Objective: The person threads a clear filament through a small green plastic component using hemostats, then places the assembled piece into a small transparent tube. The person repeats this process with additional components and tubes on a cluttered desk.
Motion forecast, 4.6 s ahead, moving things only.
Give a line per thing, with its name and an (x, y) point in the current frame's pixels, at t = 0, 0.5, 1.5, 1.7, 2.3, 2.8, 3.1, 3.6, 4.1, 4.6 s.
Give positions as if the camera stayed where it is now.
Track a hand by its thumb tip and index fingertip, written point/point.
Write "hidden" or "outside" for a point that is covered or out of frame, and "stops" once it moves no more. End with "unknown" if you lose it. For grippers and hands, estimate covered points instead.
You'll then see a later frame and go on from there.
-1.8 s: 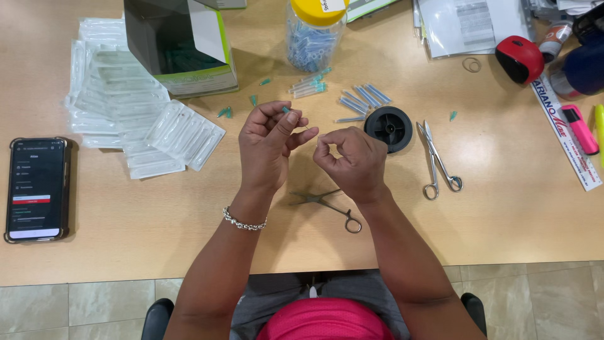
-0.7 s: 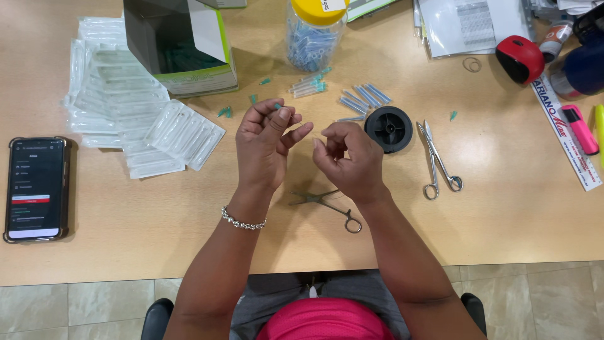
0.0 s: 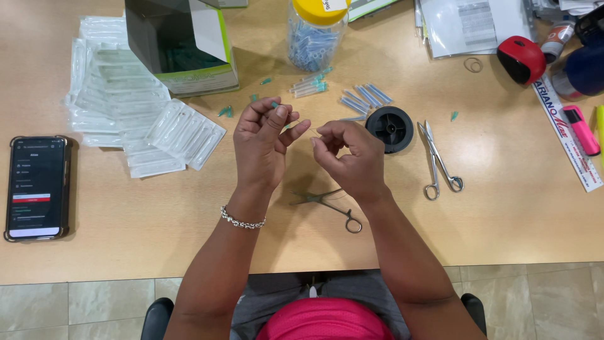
needle with green plastic hub: (277, 105) (285, 109) (272, 104) (279, 106) (285, 109) (311, 126) (327, 137) (325, 133) (332, 141) (333, 142)
clear filament strand: (310, 138) (313, 133) (307, 135) (309, 134) (309, 134) (333, 152) (347, 163) (369, 180) hidden hidden
left hand: (282, 108)/(277, 102) (292, 112)/(287, 104) (282, 108)/(264, 91) (288, 110)/(268, 91) (293, 113)/(277, 100) (338, 150)/(334, 131) (332, 146)/(329, 129) (329, 142)/(326, 126) (335, 150)/(333, 134) (336, 152)/(334, 137)
right hand: (314, 137)/(320, 132) (317, 133)/(319, 132) (312, 137)/(319, 134) (313, 135)/(318, 135) (311, 136)/(317, 135) (329, 127)/(331, 123) (485, 90)/(487, 92) (356, 117)/(358, 102) (444, 86)/(444, 86) (337, 122)/(337, 118)

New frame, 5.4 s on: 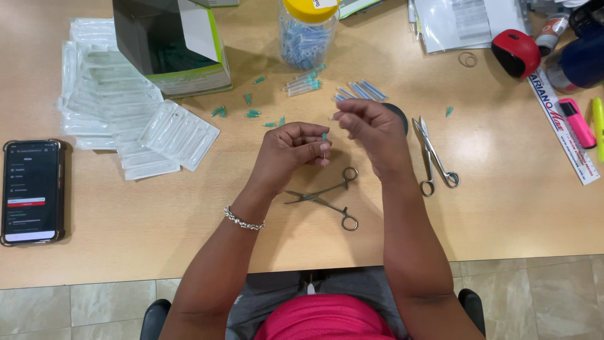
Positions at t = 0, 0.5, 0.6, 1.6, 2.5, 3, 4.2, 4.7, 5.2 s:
curved steel hemostat: (320, 197) (320, 197) (320, 197) (320, 197) (327, 205) (323, 166) (305, 137) stops
needle with green plastic hub: (325, 138) (326, 139) (326, 139) (279, 107) (282, 106) (276, 103) (292, 107) (287, 109) (286, 109)
left hand: (329, 147)/(326, 132) (329, 148)/(327, 132) (330, 148)/(327, 133) (270, 106)/(268, 99) (275, 108)/(271, 104) (269, 104)/(264, 101) (285, 110)/(289, 106) (268, 101)/(289, 103) (271, 105)/(288, 98)
right hand: (339, 118)/(340, 106) (329, 124)/(330, 125) (329, 124)/(331, 124) (334, 215)/(333, 186) (353, 219)/(350, 206) (304, 207)/(313, 186) (294, 174)/(301, 167) stops

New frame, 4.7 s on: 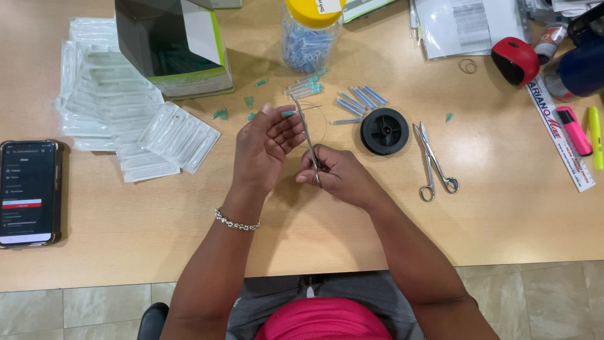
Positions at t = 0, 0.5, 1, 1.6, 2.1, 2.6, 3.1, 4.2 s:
left hand: (271, 105)/(291, 108) (274, 109)/(291, 103) (270, 109)/(289, 102) (271, 108)/(288, 103) (272, 109)/(290, 104) (293, 118)/(294, 112) (291, 117)/(293, 113) (292, 121)/(298, 120)
right hand: (295, 177)/(303, 169) (295, 176)/(303, 170) (296, 177)/(303, 170) (297, 176)/(303, 169) (297, 176)/(305, 170) (299, 178)/(304, 171) (297, 181)/(303, 174) (309, 189)/(303, 190)

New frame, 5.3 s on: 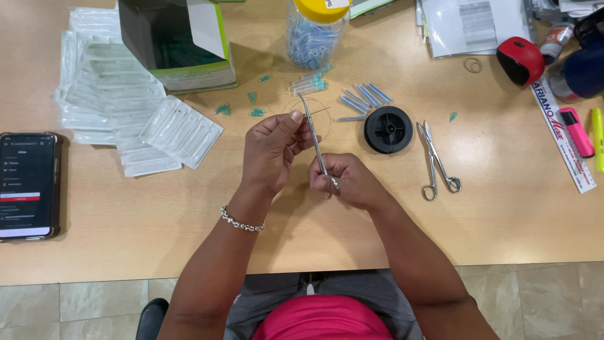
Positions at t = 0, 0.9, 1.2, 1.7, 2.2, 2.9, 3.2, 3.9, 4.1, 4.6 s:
curved steel hemostat: (317, 146) (319, 147) (319, 147) (315, 139) (317, 147) (330, 169) (312, 181) (321, 186) stops
needle with green plastic hub: (306, 116) (308, 120) (308, 120) (304, 123) (306, 120) (288, 107) (290, 107) (336, 143) (334, 142) hidden
clear filament strand: (322, 117) (322, 117) (323, 117) (322, 117) (322, 117) (317, 114) (319, 114) (316, 99) (317, 100) (328, 102)
left hand: (298, 114)/(303, 120) (302, 123)/(304, 123) (302, 122)/(304, 123) (302, 119)/(299, 122) (301, 122)/(303, 121) (282, 107)/(288, 107) (284, 109)/(292, 107) (331, 144)/(336, 146) (330, 141)/(333, 143) (211, 82)/(214, 85)
right hand: (308, 181)/(310, 180) (316, 189)/(314, 183) (312, 190)/(314, 184) (304, 172)/(325, 164) (309, 189)/(310, 184) (329, 204)/(336, 159) (339, 203)/(326, 168) (338, 143)/(341, 137) (366, 130)/(364, 134) (536, 107)/(529, 113)

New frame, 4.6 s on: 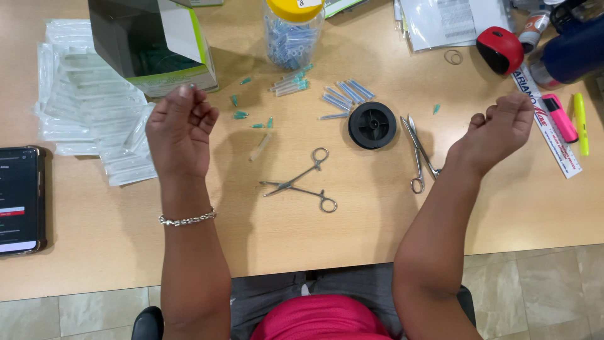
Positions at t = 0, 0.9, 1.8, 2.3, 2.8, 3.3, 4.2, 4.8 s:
clear filament strand: (307, 102) (327, 105) (340, 70) (337, 69) (333, 68) (330, 69) (329, 75) (330, 76)
left hand: (187, 88)/(192, 91) (258, 108)/(259, 105) (307, 144)/(302, 132) (296, 143)/(294, 146) (299, 142)/(299, 141) (308, 151)/(306, 150) (310, 156)/(308, 153) (310, 158)/(308, 153)
right hand: (513, 96)/(508, 102) (377, 103)/(378, 109) (310, 131)/(320, 131) (303, 137)/(312, 140) (331, 120)/(335, 120) (314, 128)/(309, 126) (314, 125)/(312, 131) (311, 131)/(313, 137)

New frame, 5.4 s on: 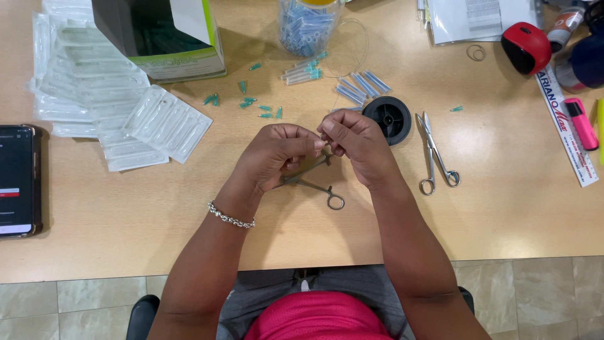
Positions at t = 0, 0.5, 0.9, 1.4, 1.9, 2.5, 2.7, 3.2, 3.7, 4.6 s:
curved steel hemostat: (308, 179) (308, 179) (308, 179) (308, 179) (308, 179) (312, 190) (316, 197) (338, 187) (310, 140) (319, 147)
clear filament strand: (347, 64) (348, 64) (349, 64) (349, 64) (349, 64) (338, 73) (338, 75) (333, 76) (340, 64) (337, 73)
left hand: (322, 148)/(320, 145) (322, 148)/(320, 146) (319, 148)/(317, 145) (322, 149)/(319, 146) (320, 149)/(319, 146) (303, 128)/(302, 126) (303, 128)/(302, 125) (299, 119)/(298, 117) (304, 122)/(302, 118) (310, 136)/(307, 127)
right hand: (327, 121)/(324, 129) (328, 120)/(325, 127) (322, 126)/(319, 130) (325, 123)/(323, 130) (327, 122)/(323, 130) (335, 210)/(329, 182) (347, 211)/(337, 188) (342, 216)/(358, 197) (355, 157)/(301, 174) (371, 166)/(322, 189)

